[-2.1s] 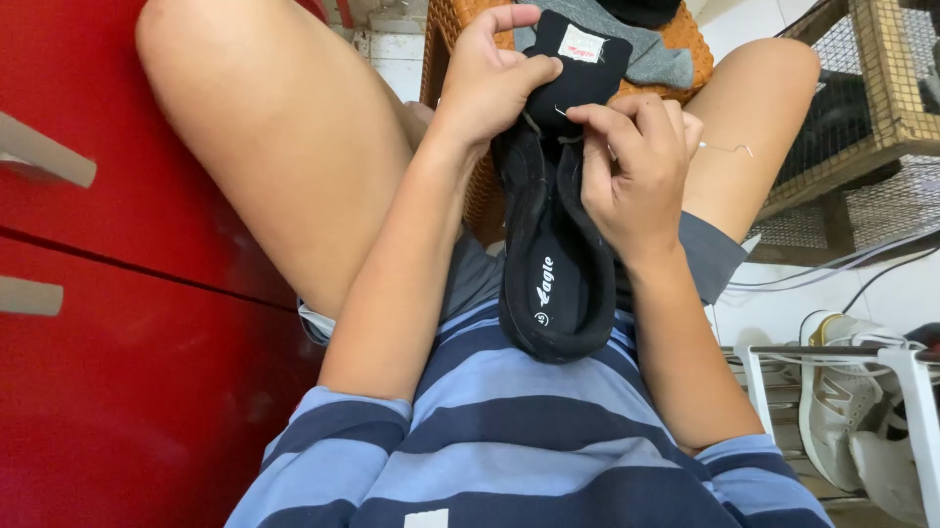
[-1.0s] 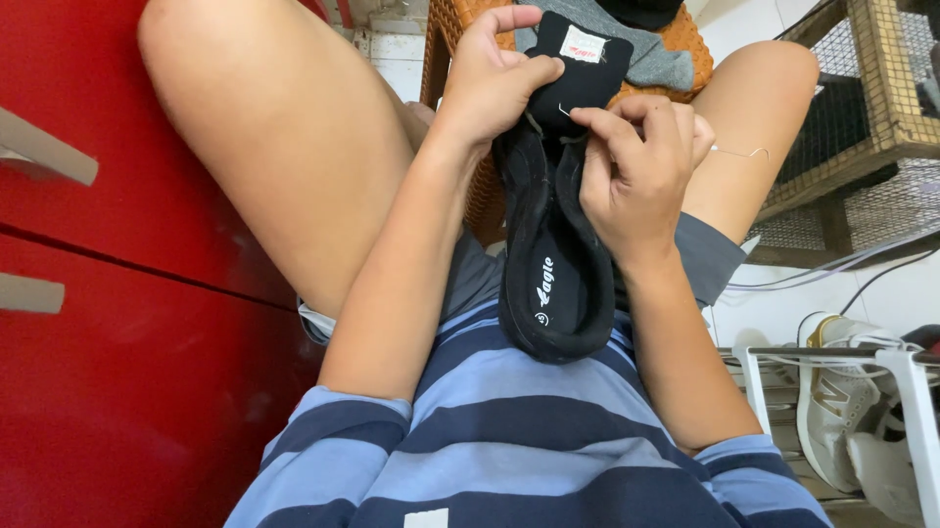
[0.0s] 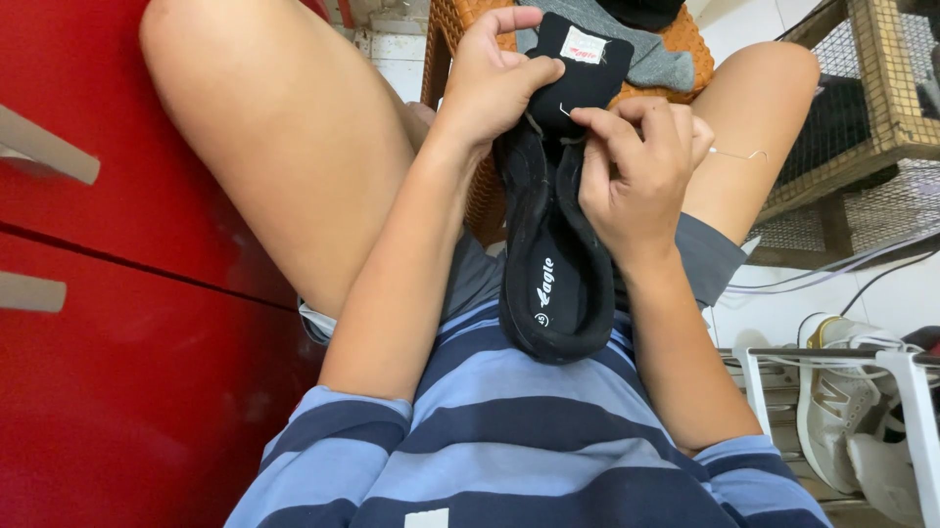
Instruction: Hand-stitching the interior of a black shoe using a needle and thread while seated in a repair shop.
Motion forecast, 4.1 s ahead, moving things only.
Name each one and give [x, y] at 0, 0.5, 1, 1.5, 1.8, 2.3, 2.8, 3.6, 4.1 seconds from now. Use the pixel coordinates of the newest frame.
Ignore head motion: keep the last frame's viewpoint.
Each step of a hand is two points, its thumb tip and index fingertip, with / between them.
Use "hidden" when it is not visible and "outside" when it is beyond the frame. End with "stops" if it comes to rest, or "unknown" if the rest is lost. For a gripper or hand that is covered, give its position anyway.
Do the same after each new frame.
hooked wire needle with white handle: [571, 116] [568, 118] [572, 116] [575, 128] [568, 135] [577, 135] [597, 134] [609, 133] [625, 112]
left hand: [555, 71]/[542, 21] [554, 70]/[541, 21] [554, 71]/[542, 22] [554, 70]/[543, 21] [554, 71]/[543, 23] [556, 69]/[543, 21] [595, 50]/[591, 59] [596, 67]/[526, 87] [601, 69]/[533, 93]
right hand: [606, 125]/[576, 114] [603, 125]/[573, 114] [606, 125]/[575, 115] [596, 124]/[569, 104] [576, 131]/[558, 115] [571, 130]/[571, 108] [587, 124]/[599, 104] [577, 119]/[601, 109] [605, 96]/[608, 88]

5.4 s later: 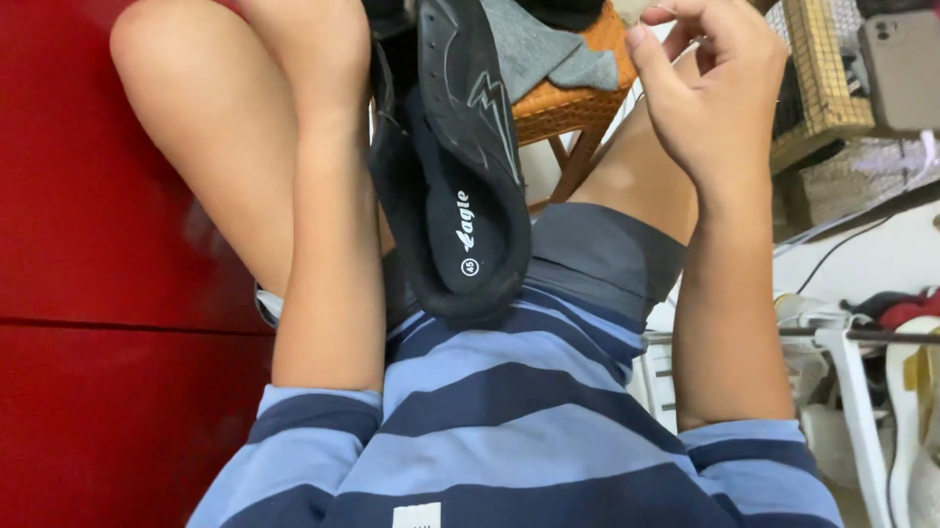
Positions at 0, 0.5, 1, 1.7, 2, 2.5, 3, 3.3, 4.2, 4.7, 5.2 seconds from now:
black shoe: hidden [435, 5] outside outside outside outside outside stops
hooked wire needle with white handle: [634, 23] outside outside outside outside outside outside stops
right hand: [644, 31]/[650, 26] outside outside outside outside outside outside outside outside stops

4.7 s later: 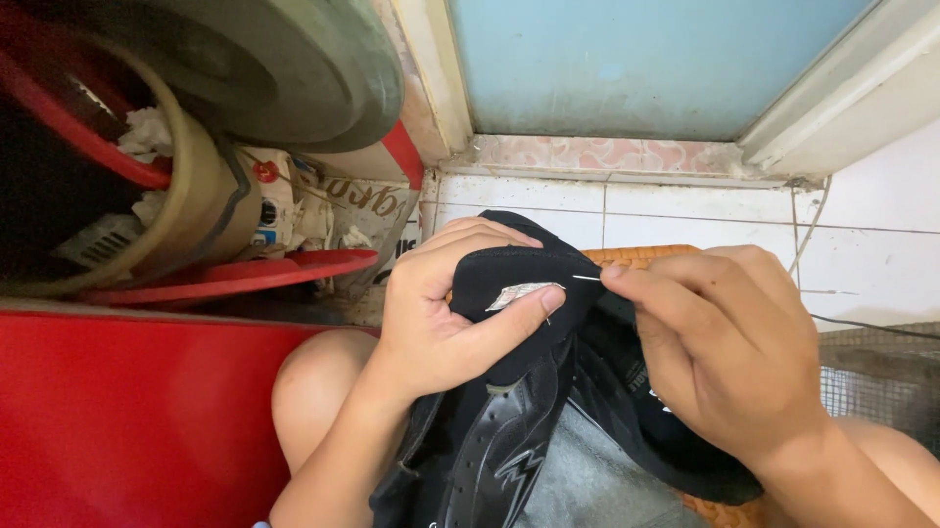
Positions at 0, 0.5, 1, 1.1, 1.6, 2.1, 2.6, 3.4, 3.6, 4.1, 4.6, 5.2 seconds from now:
hooked wire needle with white handle: [596, 279] [594, 279] [598, 281] [603, 284] [594, 279] [604, 300] [598, 301] [585, 301] [595, 297] [610, 291] [601, 299] [600, 285]
left hand: [557, 290]/[544, 269] [558, 291]/[545, 270] [558, 291]/[546, 270] [559, 292]/[546, 270] [557, 291]/[548, 269] [532, 279]/[540, 279] [534, 271]/[533, 280] [538, 271]/[534, 285] [535, 271]/[533, 284] [542, 283]/[542, 279] [556, 292]/[558, 278] [562, 295]/[567, 280]
right hand: [645, 285]/[617, 278] [652, 282]/[615, 279] [652, 283]/[621, 280] [654, 282]/[621, 279] [650, 286]/[618, 279] [648, 290]/[626, 296] [656, 294]/[616, 298] [640, 299]/[601, 299] [654, 284]/[611, 291] [667, 281]/[631, 287] [664, 289]/[620, 294] [662, 289]/[624, 284]

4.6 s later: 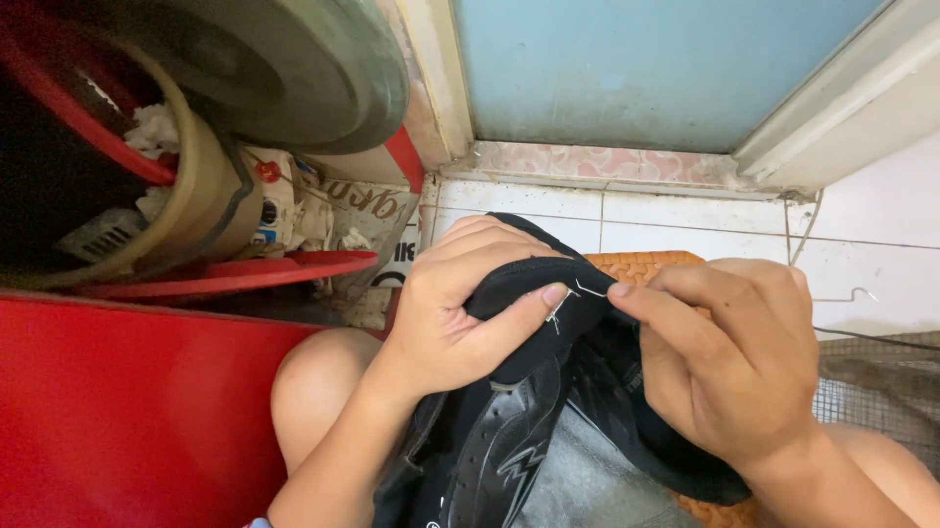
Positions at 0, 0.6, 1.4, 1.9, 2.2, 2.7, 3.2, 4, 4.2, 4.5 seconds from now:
hooked wire needle with white handle: [604, 296] [603, 283] [599, 288] [605, 285] [613, 288] [623, 286] [615, 285] [607, 269] [609, 271] [637, 284]
left hand: [561, 288]/[564, 274] [567, 290]/[572, 276] [565, 288]/[569, 275] [561, 283]/[563, 273] [560, 280]/[559, 272] [556, 277]/[553, 272] [554, 275]/[546, 270] stops
right hand: [664, 288]/[622, 291] [662, 287]/[626, 282] [662, 289]/[620, 289] [671, 281]/[624, 283] [674, 278]/[624, 279] [689, 285]/[635, 282] [685, 287]/[635, 284] [669, 274]/[624, 273] [672, 275]/[624, 273] [677, 267]/[645, 257]

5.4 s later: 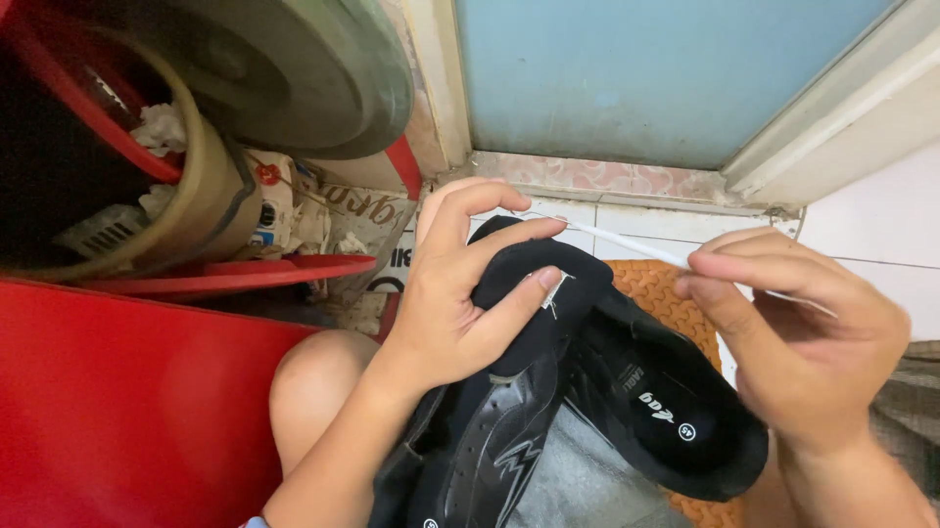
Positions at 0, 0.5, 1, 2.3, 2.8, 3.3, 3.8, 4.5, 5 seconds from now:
hooked wire needle with white handle: [668, 258] [671, 272] [711, 183] [613, 272] [608, 273] [628, 275] [617, 277] [604, 270] [605, 270]
left hand: [551, 268]/[559, 229] [574, 310]/[594, 273] [550, 277]/[560, 246] [502, 243]/[529, 234] [506, 246]/[532, 233] [506, 243]/[528, 242] [516, 250]/[539, 248] [526, 260]/[553, 252] [527, 260]/[552, 250]
right hand: [698, 283]/[703, 263] [688, 280]/[687, 272] [722, 232]/[719, 157] [691, 275]/[632, 270] [696, 287]/[625, 277] [706, 277]/[640, 273] [684, 279]/[632, 279] [687, 280]/[621, 276] [682, 275]/[623, 274]

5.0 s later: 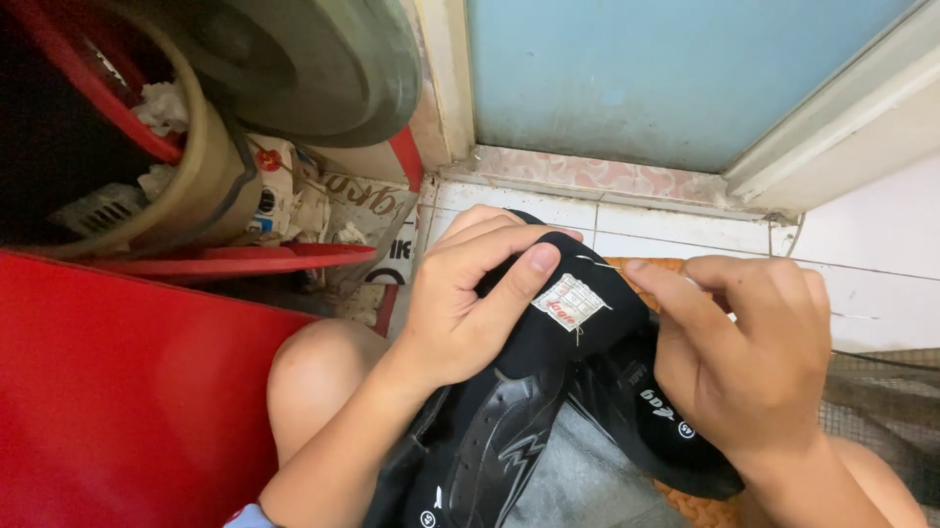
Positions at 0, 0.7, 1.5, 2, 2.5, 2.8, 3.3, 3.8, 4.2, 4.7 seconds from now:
hooked wire needle with white handle: [620, 267] [638, 270] [633, 272] [655, 280] [641, 276] [646, 275] [659, 279] stops
left hand: [547, 253]/[570, 244] [541, 247]/[567, 243] [533, 245]/[559, 243] [553, 258]/[554, 257] [541, 243]/[530, 270] [538, 238]/[522, 271] [531, 234]/[518, 266] [527, 231]/[517, 262] [531, 237]/[523, 258] [565, 259]/[520, 261]
right hand: [698, 274]/[639, 270] [721, 272]/[654, 270] [715, 276]/[652, 269] [731, 273]/[668, 275] [716, 272]/[658, 271] [725, 272]/[660, 272] [730, 277]/[674, 278] [726, 277]/[674, 276] [729, 279]/[676, 275] [722, 276]/[675, 273]

